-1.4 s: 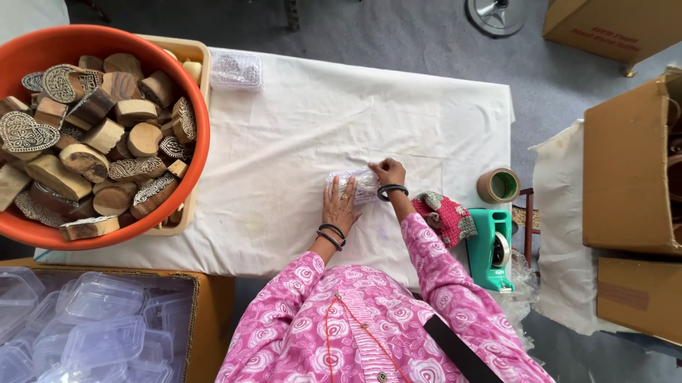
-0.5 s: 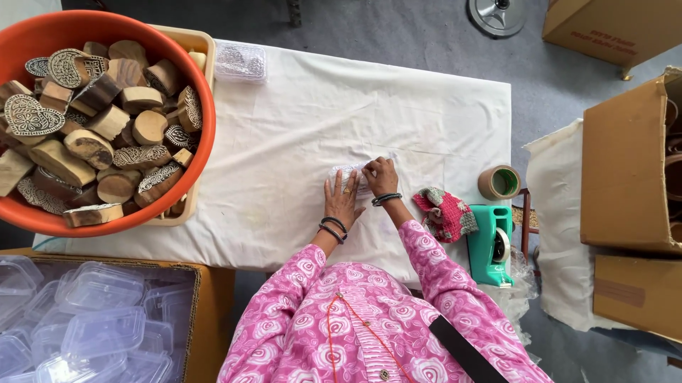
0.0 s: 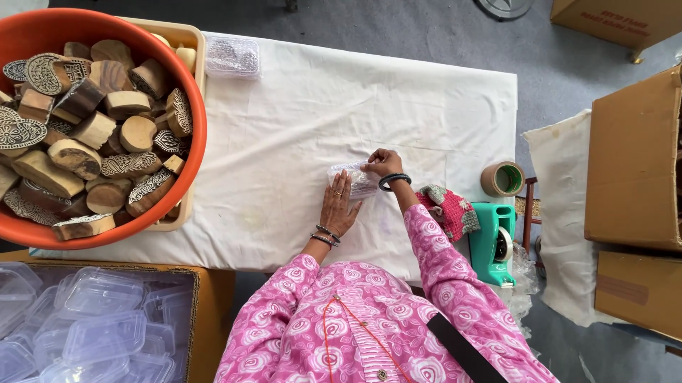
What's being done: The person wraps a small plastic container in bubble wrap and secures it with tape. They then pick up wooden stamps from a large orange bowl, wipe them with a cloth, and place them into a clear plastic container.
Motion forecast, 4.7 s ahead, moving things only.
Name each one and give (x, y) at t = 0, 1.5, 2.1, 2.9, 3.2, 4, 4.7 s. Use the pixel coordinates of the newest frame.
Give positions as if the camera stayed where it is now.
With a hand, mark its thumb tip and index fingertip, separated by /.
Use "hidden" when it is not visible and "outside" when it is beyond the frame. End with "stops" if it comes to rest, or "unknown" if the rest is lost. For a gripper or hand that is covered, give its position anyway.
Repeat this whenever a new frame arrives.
left hand: (362, 202)/(349, 174) (354, 202)/(357, 173) (352, 200)/(355, 172) (351, 201)/(357, 172) (351, 201)/(358, 172) (347, 202)/(354, 179) (339, 207)/(353, 179)
right hand: (362, 169)/(370, 163) (515, 267)/(515, 265) (502, 267)/(500, 266) (506, 288)/(503, 290) (502, 291)/(508, 296) (355, 183)/(359, 182) (356, 175)/(361, 169)

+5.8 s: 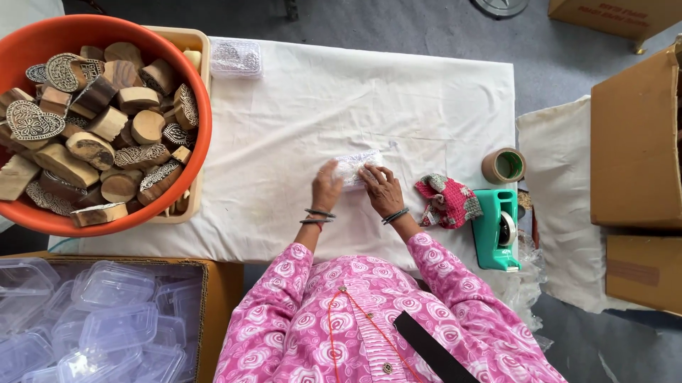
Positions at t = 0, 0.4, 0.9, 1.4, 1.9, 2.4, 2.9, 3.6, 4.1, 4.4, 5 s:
left hand: (341, 177)/(337, 161) (349, 184)/(349, 165) (349, 183)/(349, 163) (354, 182)/(354, 162) (356, 183)/(357, 164) stops
right hand: (368, 188)/(359, 171) (374, 194)/(368, 175) (514, 244)/(515, 246) (519, 253)/(520, 253) (524, 265)/(522, 269) (512, 275)/(513, 276) (483, 267)/(482, 268) (364, 175)/(372, 179) (373, 175)/(367, 171) (380, 178)/(373, 170) (366, 194)/(370, 175)

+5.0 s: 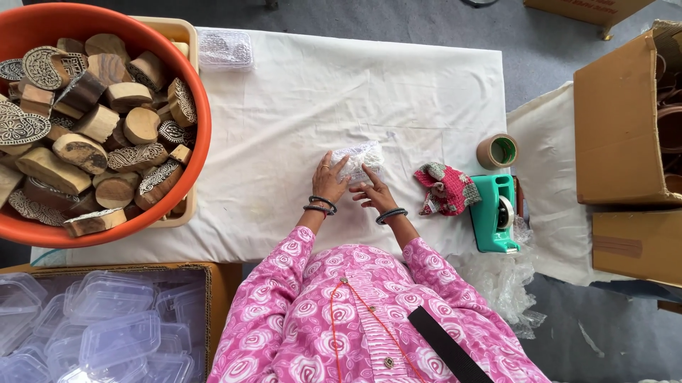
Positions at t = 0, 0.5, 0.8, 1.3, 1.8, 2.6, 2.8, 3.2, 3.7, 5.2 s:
small clear plastic container of stamps: (357, 162) (358, 162) (360, 161) (361, 161) (355, 162) (355, 175) (358, 171) (356, 169) (356, 177) (306, 63)
left hand: (350, 178)/(348, 154) (354, 163)/(346, 157) (351, 166)/(344, 158) (352, 166)/(344, 158) (333, 155)/(326, 147) (331, 164)/(316, 149) (346, 160)/(336, 138) (349, 164)/(342, 143) (335, 175)/(323, 166) (282, 180)/(292, 192)
right hand: (362, 183)/(364, 165) (356, 190)/(363, 167) (362, 188)/(363, 167) (362, 163)/(385, 148) (382, 159)/(394, 151) (374, 172)/(384, 161) (366, 159)/(377, 147) (358, 167)/(364, 151) (376, 185)/(376, 179) (328, 72)/(327, 80)

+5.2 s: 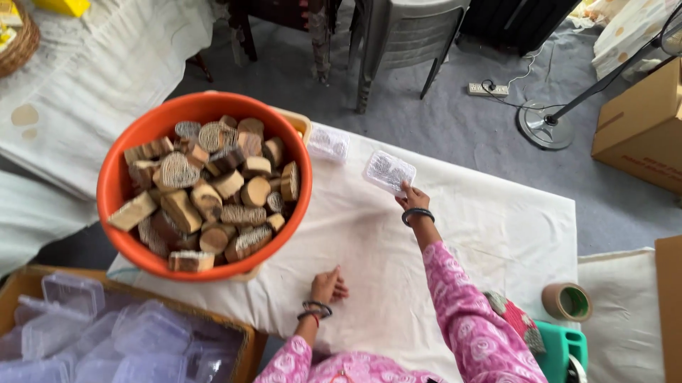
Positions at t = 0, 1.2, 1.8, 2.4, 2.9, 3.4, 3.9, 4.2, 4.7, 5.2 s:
small clear plastic container of stamps: (389, 172) (368, 155) (366, 156) (374, 161) stops
red and grey patterned cloth: (517, 322) (517, 322) (517, 322) (517, 322) (517, 322) (517, 322) (517, 322) (517, 322) (495, 321) (458, 292)
carved wooden stamp: (248, 244) (248, 244) (248, 244) (248, 244) (248, 244) (248, 244) (249, 238) (299, 247) (418, 288) (423, 298)
left hand: (337, 266)/(342, 280) (343, 273)/(343, 289) (343, 279)/(342, 293) (338, 276)/(340, 289) (346, 313)/(341, 312) (254, 255)/(228, 247) (258, 243)/(233, 233) (298, 253)/(291, 240) (416, 267)/(429, 282) (424, 275)/(432, 287)
right hand: (404, 181)/(401, 186) (364, 179)/(373, 145) (359, 178)/(370, 141) (415, 293)/(423, 272) (440, 302)/(446, 287) (443, 301)/(448, 288) (444, 304)/(450, 292) (455, 315)/(460, 301) (500, 320)/(498, 307) (446, 288)/(453, 283)

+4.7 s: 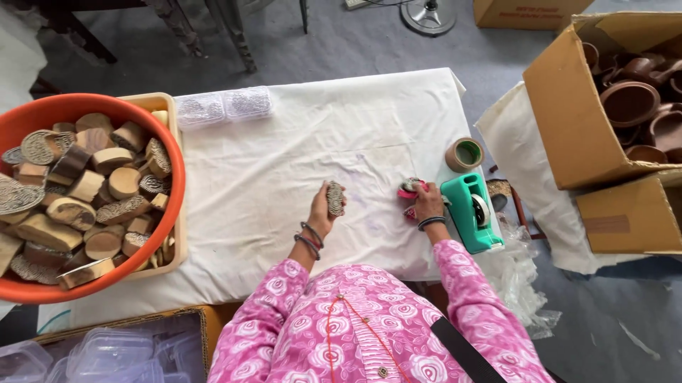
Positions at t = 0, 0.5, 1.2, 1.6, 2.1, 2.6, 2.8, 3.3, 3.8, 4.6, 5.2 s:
red and grey patterned cloth: (415, 196) (354, 180) (336, 207) (358, 203) (345, 221) (360, 212) (369, 197) (362, 204) (367, 198) (357, 214) (364, 221)
carved wooden stamp: (336, 198) (343, 205) (336, 194) (343, 201) (337, 190) (342, 192) (359, 191) (354, 184) (356, 190) (347, 186) (352, 193)
left hand: (325, 181)/(342, 189) (334, 185)/(346, 191) (326, 182)/(336, 189) (342, 185)/(341, 185) (325, 173)/(336, 171) (345, 187)/(344, 188) (356, 192)/(357, 186) (351, 186)/(354, 180) (355, 192)/(358, 190) (337, 184)/(344, 182) (337, 175)/(344, 179)
right hand: (419, 194)/(413, 184) (348, 183)/(351, 177) (336, 219)/(331, 211) (362, 185)/(362, 178) (341, 207)/(346, 192) (351, 204)/(362, 189) (368, 183)/(375, 172) (362, 190)/(367, 177) (367, 183)/(369, 171) (358, 202)/(362, 189) (362, 205)/(359, 190)

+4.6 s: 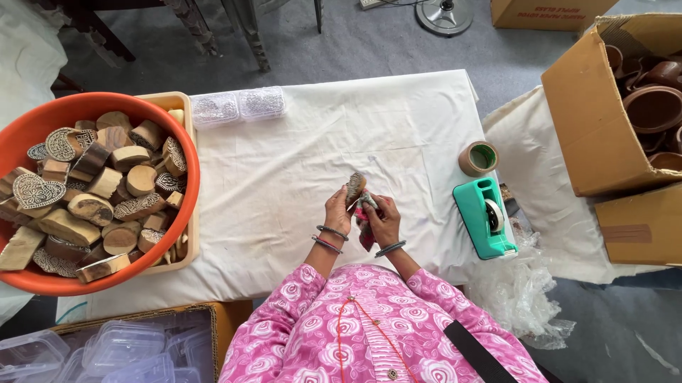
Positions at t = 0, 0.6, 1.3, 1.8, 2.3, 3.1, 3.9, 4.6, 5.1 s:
red and grey patterned cloth: (364, 217) (371, 224) (364, 212) (378, 201) (374, 199) (365, 206) (365, 190) (377, 197) (360, 200)
left hand: (345, 186)/(352, 184) (345, 177)/(351, 181) (353, 183)/(359, 180) (351, 187)/(356, 184) (369, 191)/(360, 182) (335, 181)/(346, 174) (360, 205)/(351, 171) (351, 192)/(351, 185) (349, 187)/(349, 176)
right hand: (366, 204)/(370, 192) (369, 208)/(366, 193) (364, 213)/(363, 191) (381, 190)/(385, 177) (377, 178)/(372, 174) (364, 199)/(366, 185) (362, 191)/(362, 185) (376, 183)/(378, 173) (350, 206)/(361, 190)

